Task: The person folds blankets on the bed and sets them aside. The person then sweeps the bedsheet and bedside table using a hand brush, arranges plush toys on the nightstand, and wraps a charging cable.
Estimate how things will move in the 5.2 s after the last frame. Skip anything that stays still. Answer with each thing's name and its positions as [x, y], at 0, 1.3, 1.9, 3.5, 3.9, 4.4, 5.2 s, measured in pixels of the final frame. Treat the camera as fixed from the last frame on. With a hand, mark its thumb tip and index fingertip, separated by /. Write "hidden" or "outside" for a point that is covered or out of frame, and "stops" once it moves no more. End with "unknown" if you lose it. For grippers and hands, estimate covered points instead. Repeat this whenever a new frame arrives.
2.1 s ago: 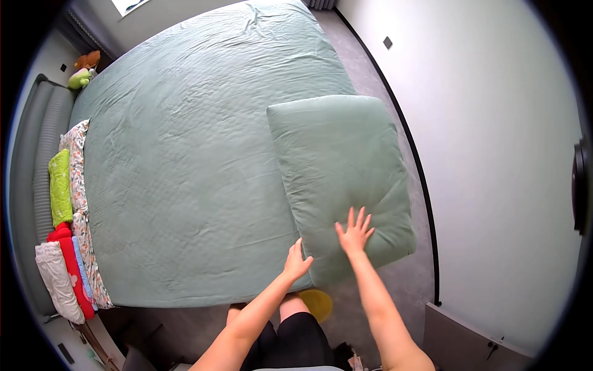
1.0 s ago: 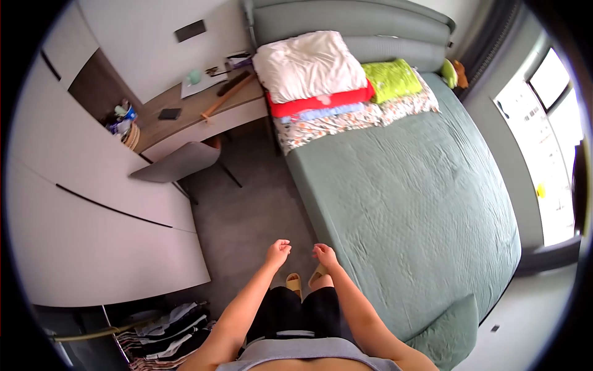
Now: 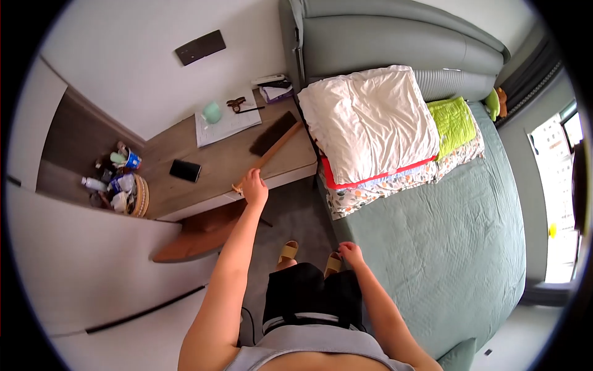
wooden hand brush: [271, 148] [400, 273] [418, 235] [382, 342] [418, 286] outside [413, 361]
left hand: [261, 179]/[259, 171] [391, 278]/[385, 282] [419, 252]/[411, 258] [378, 347]/[373, 343] [413, 306]/[405, 306] outside/[386, 367] [417, 362]/[414, 359]
right hand: [340, 246]/[339, 244] [364, 326]/[363, 324] [377, 319]/[375, 316] [358, 350]/[357, 347] outside/[353, 369] outside outside

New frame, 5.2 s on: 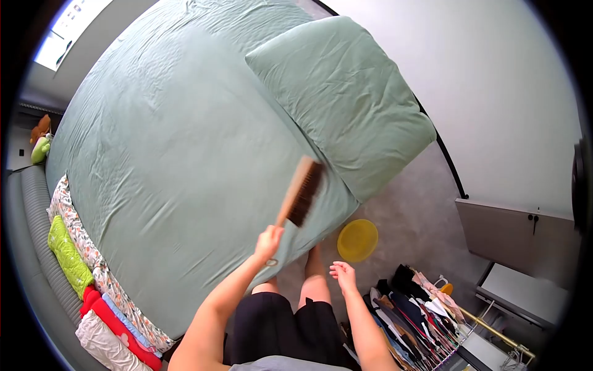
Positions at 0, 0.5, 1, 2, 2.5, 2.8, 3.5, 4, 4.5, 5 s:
folded green quilt: [343, 104] [343, 104] [335, 91] [147, 217] [152, 258] [158, 254] stops
wooden hand brush: [298, 199] [205, 141] [205, 141] [205, 141] [205, 141] [205, 141] [202, 203] [380, 137] [334, 94] [339, 177]
left hand: [281, 229]/[278, 231] [267, 131]/[247, 128] [330, 121]/[305, 125] [113, 288]/[101, 264] [173, 273]/[153, 270] [180, 263]/[161, 262] [223, 256]/[209, 246] [256, 235]/[249, 223] [301, 194]/[299, 184] [326, 191]/[327, 184]
right hand: [336, 266]/[333, 263] [385, 130]/[391, 123] [383, 92]/[384, 87] [234, 190]/[222, 180] [219, 278]/[207, 265] [232, 213]/[232, 197] [230, 223]/[242, 227] [370, 158]/[367, 173] [353, 115]/[357, 122] [372, 196]/[375, 196]

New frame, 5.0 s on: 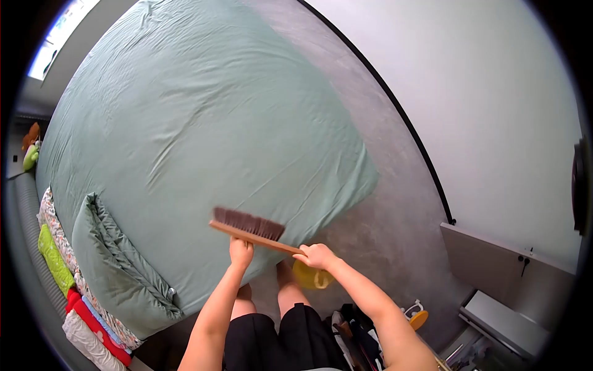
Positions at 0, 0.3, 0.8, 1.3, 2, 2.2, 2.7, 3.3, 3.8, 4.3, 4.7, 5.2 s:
folded green quilt: [120, 274] [120, 274] [120, 274] [120, 274] [120, 274] [120, 274] [120, 274] [113, 269] [128, 260] [129, 266] [165, 212] [253, 144]
wooden hand brush: [255, 232] [419, 194] [194, 173] [190, 109] [250, 91] [174, 162] [113, 237] [97, 245] [107, 230] [100, 228] [142, 113] [352, 92]
left hand: [247, 241]/[249, 234] [248, 244]/[252, 238] [216, 239]/[203, 226] [207, 217]/[190, 199] [205, 217]/[190, 198] [200, 219]/[192, 199] [106, 304]/[101, 302] [111, 282]/[97, 272] [106, 295]/[108, 296] [111, 296]/[121, 293] [123, 269]/[136, 257] [231, 222]/[202, 209]
right hand: [298, 253]/[307, 250] [401, 215]/[392, 228] [232, 182]/[241, 179] [216, 140]/[228, 141] [259, 136]/[268, 145] [200, 210]/[208, 212] [134, 270]/[135, 267] [116, 276]/[116, 276] [124, 269]/[129, 266] [119, 273]/[123, 267] [156, 219]/[167, 200] [338, 158]/[338, 156]

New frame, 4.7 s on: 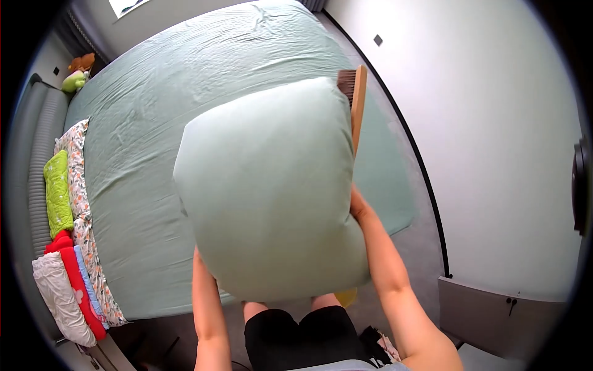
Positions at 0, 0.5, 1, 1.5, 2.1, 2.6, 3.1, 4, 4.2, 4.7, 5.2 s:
folded green quilt: [271, 190] [352, 165] [352, 165] [354, 164] [345, 153] stops
wooden hand brush: [355, 107] [427, 150] [404, 173] [434, 176] [434, 114] [341, 85] [342, 53] [282, 73] [314, 26] [284, 49] [307, 4]
left hand: [206, 226]/[222, 221] [341, 211]/[327, 193] [366, 211]/[359, 188] [399, 194]/[387, 173] [445, 137]/[441, 138] [350, 85]/[352, 95] [360, 61]/[361, 69] [294, 73]/[299, 72] [325, 29]/[328, 37] [292, 52]/[302, 49] [321, 7]/[323, 12]
right hand: [330, 178]/[326, 172] [411, 187]/[411, 186] [404, 208]/[401, 218] [443, 201]/[443, 204] [453, 154]/[448, 145] [428, 102]/[425, 104] [407, 57]/[404, 60] [349, 27]/[347, 30] [350, 29]/[348, 31] [340, 21]/[338, 24] [340, 5]/[339, 7]

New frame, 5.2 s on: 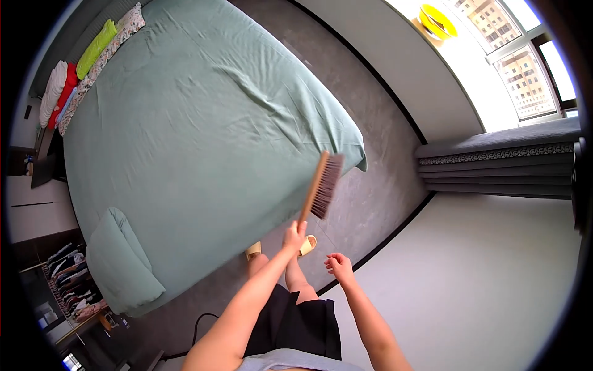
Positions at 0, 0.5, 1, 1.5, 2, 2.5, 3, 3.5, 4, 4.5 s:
wooden hand brush: [320, 190] [250, 151] [210, 134] [388, 107] [239, 173] [315, 42] [237, 64] [215, 78] [256, 11] [167, 75]
left hand: [305, 222]/[300, 227] [260, 175]/[269, 188] [223, 160]/[233, 168] [378, 131]/[373, 138] [263, 170]/[272, 168] [318, 62]/[316, 73] [261, 69]/[269, 74] [243, 75]/[251, 84] [260, 24]/[260, 34] [188, 71]/[198, 70]
right hand: [331, 259]/[327, 257] [345, 222]/[340, 221] [356, 156]/[351, 156] [382, 118]/[377, 120] [400, 100]/[396, 103] [359, 66]/[357, 69] [340, 54]/[338, 58] [319, 16]/[318, 20] [288, 17]/[289, 20] [262, 13]/[262, 16]

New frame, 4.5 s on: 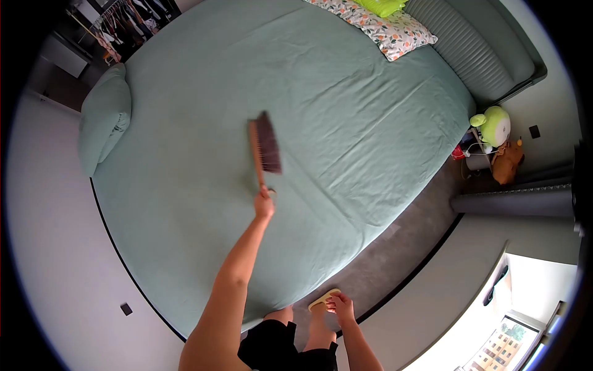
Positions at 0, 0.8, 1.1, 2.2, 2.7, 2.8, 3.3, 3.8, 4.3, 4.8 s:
wooden hand brush: [263, 150] [270, 140] [438, 218] [309, 65] [423, 108] [402, 84] [425, 95] [364, 77] [422, 114] [450, 146]
left hand: [263, 186]/[269, 197] [285, 172]/[293, 186] [418, 224]/[403, 225] [320, 90]/[323, 105] [402, 109]/[396, 115] [391, 96]/[385, 101] [424, 112]/[421, 122] [381, 101]/[389, 110] [425, 140]/[419, 147] [444, 169]/[435, 172]
right hand: [333, 297]/[330, 295] [368, 271]/[364, 271] [413, 250]/[410, 251] [426, 165]/[423, 167] [443, 140]/[440, 142] [444, 135]/[441, 137] [445, 152]/[443, 155] [452, 155]/[450, 159] [465, 187]/[462, 187] [464, 163]/[461, 162]

